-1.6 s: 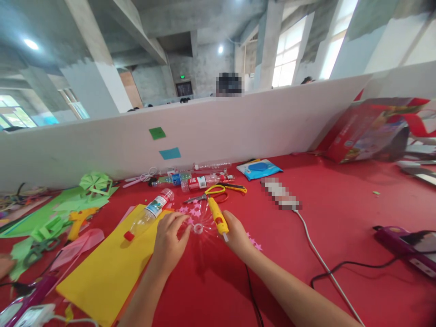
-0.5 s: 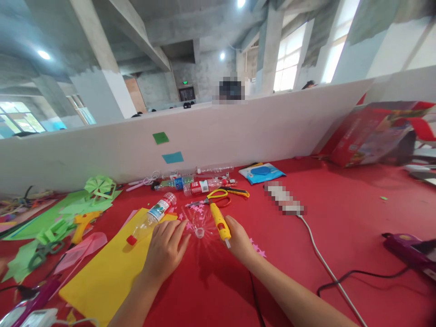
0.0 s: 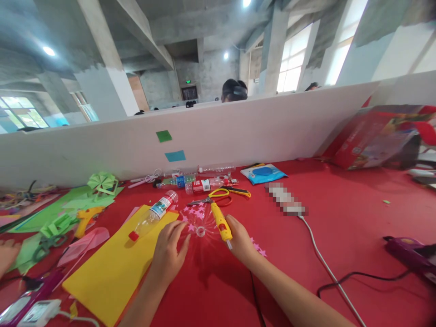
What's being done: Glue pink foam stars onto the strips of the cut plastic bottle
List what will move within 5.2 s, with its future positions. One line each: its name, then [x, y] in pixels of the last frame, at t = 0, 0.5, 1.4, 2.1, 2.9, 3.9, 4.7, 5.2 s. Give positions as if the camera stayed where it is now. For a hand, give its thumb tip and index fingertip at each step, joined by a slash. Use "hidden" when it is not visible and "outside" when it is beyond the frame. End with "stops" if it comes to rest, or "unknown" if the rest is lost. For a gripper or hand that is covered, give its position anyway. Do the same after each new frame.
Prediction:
yellow hot glue gun: [221, 223] [224, 222] [244, 206] [249, 212] [250, 217] stops
left hand: [187, 234]/[188, 222] [185, 234]/[186, 224] [177, 228]/[174, 233] [176, 223]/[175, 229] [193, 230]/[193, 234] [203, 234]/[205, 242] [190, 233]/[189, 235] [187, 234]/[186, 228]
right hand: [223, 231]/[227, 232] [223, 229]/[226, 232] [236, 211]/[238, 214] [256, 221]/[254, 219] [210, 234]/[205, 236] [203, 229]/[203, 234] [224, 229]/[218, 228] [221, 235]/[221, 239]

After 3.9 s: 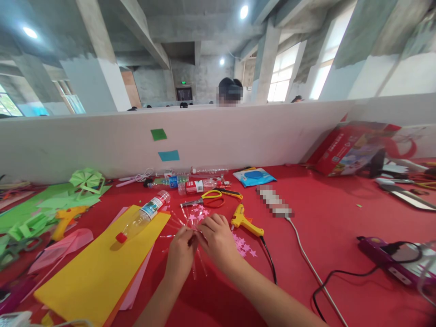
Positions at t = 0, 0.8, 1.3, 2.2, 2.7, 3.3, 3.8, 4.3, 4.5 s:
yellow hot glue gun: [242, 220] [242, 220] [242, 220] [242, 220] [242, 220] [242, 220] [242, 220] [239, 214] [252, 207]
clear plastic bottle top cut into strips: [195, 233] [186, 233] [192, 233] stops
pink foam star: hidden hidden hidden hidden [242, 252] [235, 243] hidden hidden hidden
left hand: [196, 235]/[198, 243] [183, 234]/[181, 236] [180, 235]/[179, 229] [222, 245]/[219, 263] [243, 253]/[242, 263] [238, 243]/[238, 253] [236, 244]/[234, 258] stops
right hand: [196, 229]/[196, 235] [217, 230]/[212, 229] [215, 236]/[214, 240] [240, 243]/[240, 246] [240, 236]/[237, 238] [238, 243]/[231, 243] [239, 234]/[236, 235] [247, 228]/[241, 220] [251, 220]/[245, 210]

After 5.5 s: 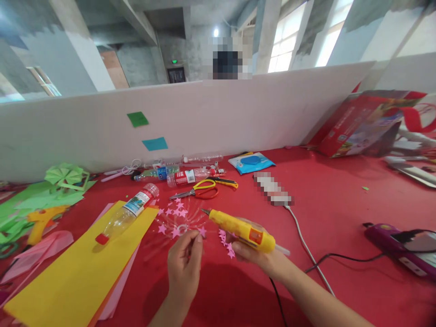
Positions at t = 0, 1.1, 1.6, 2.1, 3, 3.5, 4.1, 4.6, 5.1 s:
yellow hot glue gun: hidden [237, 240] [236, 240] [237, 237] [238, 231] [236, 233] [236, 233] [236, 232] [237, 209]
pink foam star: [202, 232] [193, 225] [194, 226] [194, 224] [195, 226] [194, 225] [194, 224] [198, 227] [213, 235]
left hand: [200, 235]/[203, 246] [191, 234]/[196, 237] [191, 234]/[197, 235] [191, 233]/[196, 236] [193, 232]/[197, 237] [192, 232]/[196, 237] [192, 231]/[196, 237] [194, 235]/[200, 237] [210, 234]/[212, 247]

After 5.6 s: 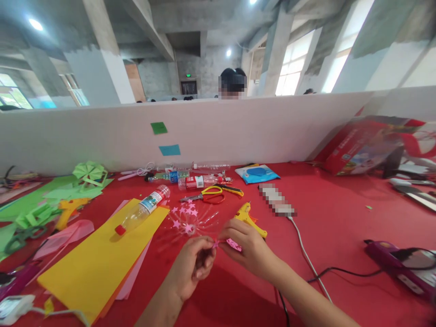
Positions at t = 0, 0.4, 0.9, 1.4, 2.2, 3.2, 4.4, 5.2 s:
pink foam star: [215, 244] [211, 247] [205, 230] [199, 231] [200, 231] [198, 229] stops
left hand: [213, 244]/[212, 252] [208, 249]/[208, 259] [192, 230]/[193, 223] [193, 232]/[197, 228] [197, 233]/[200, 229] [194, 228]/[195, 230] [182, 224]/[186, 219] [170, 227]/[168, 225]
right hand: [220, 242]/[217, 243] [215, 246]/[212, 249] [207, 226]/[208, 233] [205, 231]/[203, 234] [205, 230]/[205, 233] [204, 232]/[201, 234] [203, 230]/[202, 235] [203, 238]/[203, 237]

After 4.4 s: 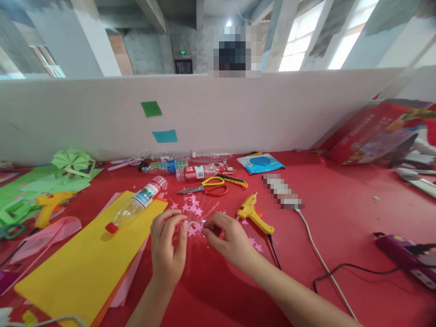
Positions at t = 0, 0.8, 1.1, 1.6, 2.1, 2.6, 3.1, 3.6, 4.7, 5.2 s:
clear plastic bottle top cut into strips: [197, 226] [193, 229] [194, 229] [199, 211] [209, 219] [204, 218] [216, 224] stops
pink foam star: [201, 228] [198, 227] [200, 228] [226, 212] [233, 224] hidden hidden hidden hidden hidden
left hand: [183, 224]/[188, 219] [168, 224]/[166, 222] [173, 224]/[172, 222] [183, 228]/[184, 220] [214, 220]/[210, 207] [208, 219]/[206, 218] [216, 226]/[214, 222] [218, 231]/[216, 221] [217, 232]/[213, 220] [216, 230]/[212, 222]
right hand: [206, 229]/[206, 235] [206, 236]/[206, 235] [195, 232]/[199, 237] [210, 209]/[204, 217] [218, 223]/[215, 233] [235, 227]/[230, 222] [220, 228]/[217, 230] [218, 232]/[212, 235] [220, 231]/[214, 228] [218, 235]/[213, 239]

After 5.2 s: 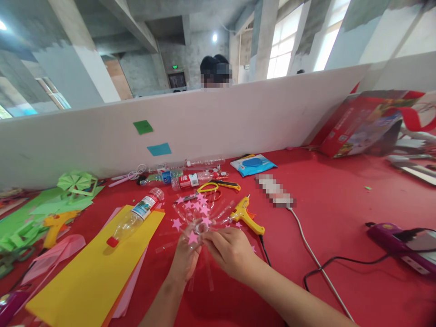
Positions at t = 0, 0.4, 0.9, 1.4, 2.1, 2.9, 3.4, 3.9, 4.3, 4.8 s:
right hand: [207, 239]/[203, 244] [208, 242]/[205, 241] [211, 233]/[209, 231] [208, 238]/[207, 242] [208, 239]/[205, 239] [209, 240]/[204, 232] [206, 241]/[206, 247] [207, 241]/[205, 241] [214, 237]/[211, 244] [207, 244]/[206, 245]

